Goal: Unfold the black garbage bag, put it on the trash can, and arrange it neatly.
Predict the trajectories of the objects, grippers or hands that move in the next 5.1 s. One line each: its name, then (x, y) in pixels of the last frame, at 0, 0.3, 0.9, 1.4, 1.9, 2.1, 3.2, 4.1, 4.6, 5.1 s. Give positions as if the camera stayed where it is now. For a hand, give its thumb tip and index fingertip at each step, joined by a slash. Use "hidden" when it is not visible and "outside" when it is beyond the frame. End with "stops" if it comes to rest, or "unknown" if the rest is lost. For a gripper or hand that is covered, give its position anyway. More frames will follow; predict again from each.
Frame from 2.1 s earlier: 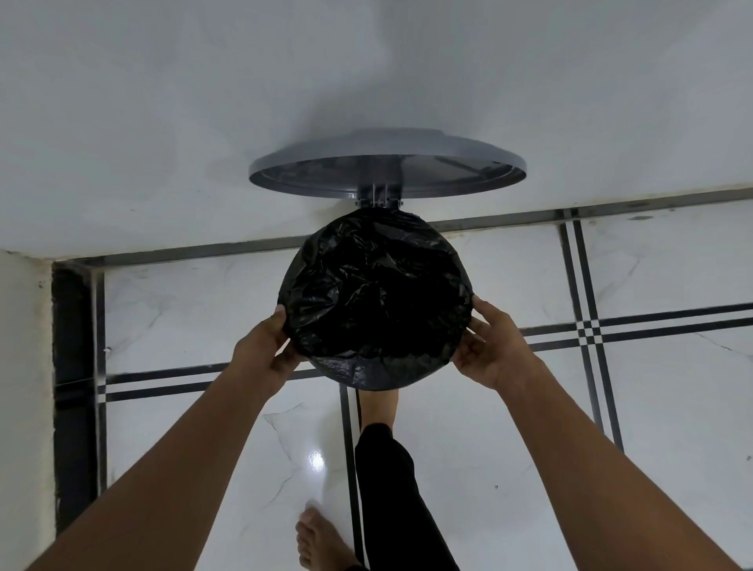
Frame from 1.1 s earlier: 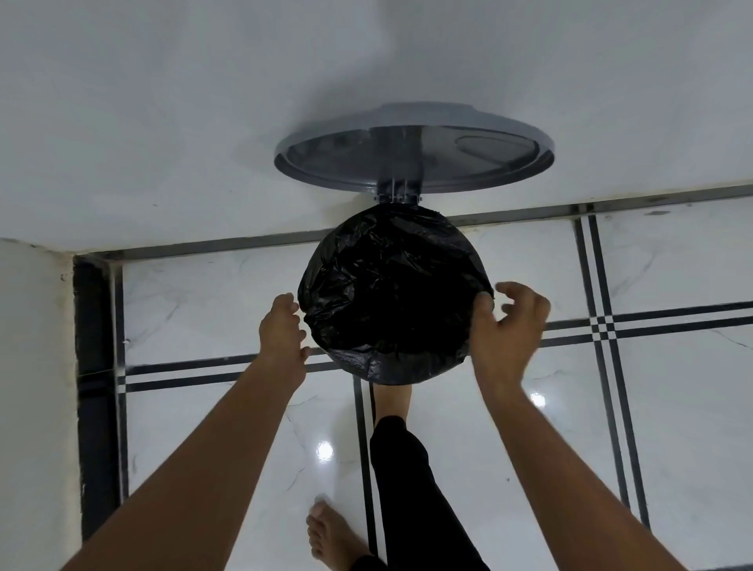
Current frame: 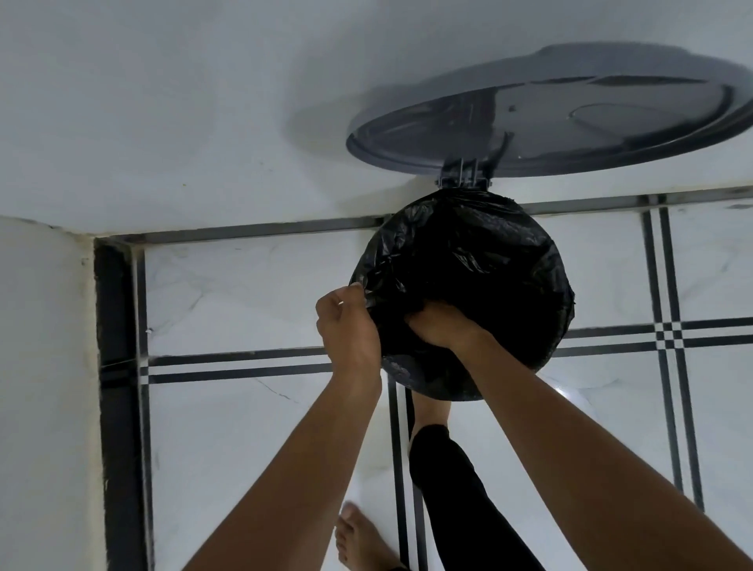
black garbage bag: (464, 286) (462, 288) (459, 294) (456, 293) (456, 295) (456, 294) (454, 295) (457, 298) (453, 303) (453, 296)
left hand: (357, 293)/(356, 310) (351, 298)/(357, 294) (369, 225)/(380, 217) (402, 206)/(401, 209) (400, 204)/(393, 223) (389, 210)/(393, 215) (363, 226)/(370, 240) (356, 346)/(362, 330) (381, 379)/(372, 333) (378, 368)/(381, 365)
right hand: (409, 313)/(413, 309) (410, 312)/(420, 309) (498, 251)/(475, 239) (528, 208)/(504, 208) (521, 200)/(522, 230) (520, 191)/(522, 223) (549, 226)/(541, 239) (568, 311)/(554, 291) (551, 348)/(550, 318) (541, 367)/(531, 361)

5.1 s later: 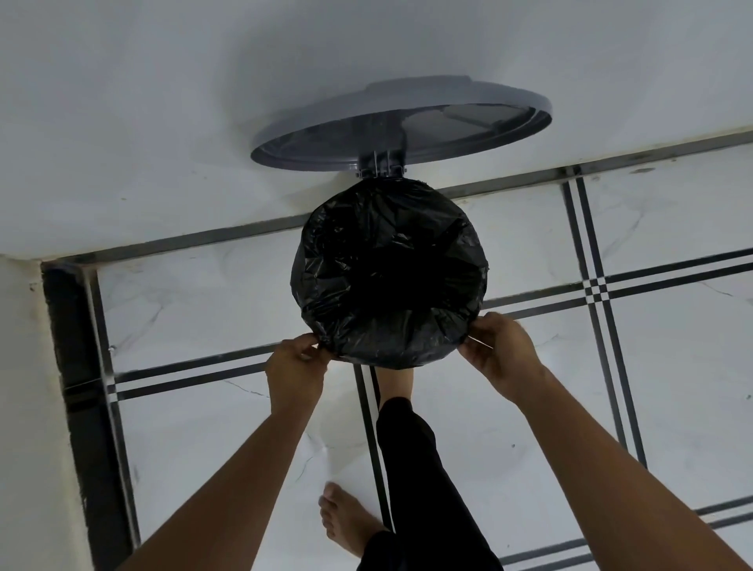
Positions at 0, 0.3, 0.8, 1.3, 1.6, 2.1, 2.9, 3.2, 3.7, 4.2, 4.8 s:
left hand: (331, 347)/(333, 344) (318, 349)/(324, 340) (317, 330)/(315, 321) (302, 333)/(307, 319) (301, 310)/(311, 307) (300, 322)/(298, 312) (300, 310)/(294, 303) (300, 309)/(294, 299) (293, 316)/(301, 303) (304, 297)/(310, 300) (287, 295)/(313, 299)
right hand: (472, 326)/(463, 322) (463, 334)/(461, 327) (483, 293)/(467, 309) (481, 296)/(473, 288) (482, 280)/(475, 283) (482, 284)/(473, 283) (482, 284)/(486, 285) (480, 290)/(473, 282) (479, 276)/(474, 281) (474, 278)/(461, 282) (490, 262)/(465, 287)

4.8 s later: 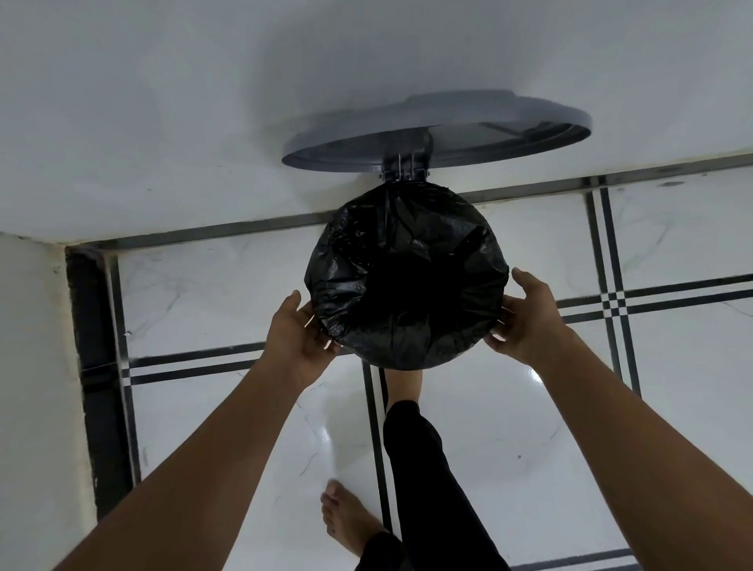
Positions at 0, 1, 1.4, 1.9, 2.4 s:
gray trash can lid: (437, 132) (437, 132) (437, 132) (437, 132) (444, 162)
left hand: (304, 294)/(330, 299) (307, 295)/(334, 298) (306, 290)/(333, 295) (293, 281)/(280, 291) (416, 200)/(424, 127)
right hand: (510, 273)/(482, 296) (393, 271)/(404, 264) (390, 287)/(397, 293) (394, 268)/(386, 269) (466, 196)/(470, 135)

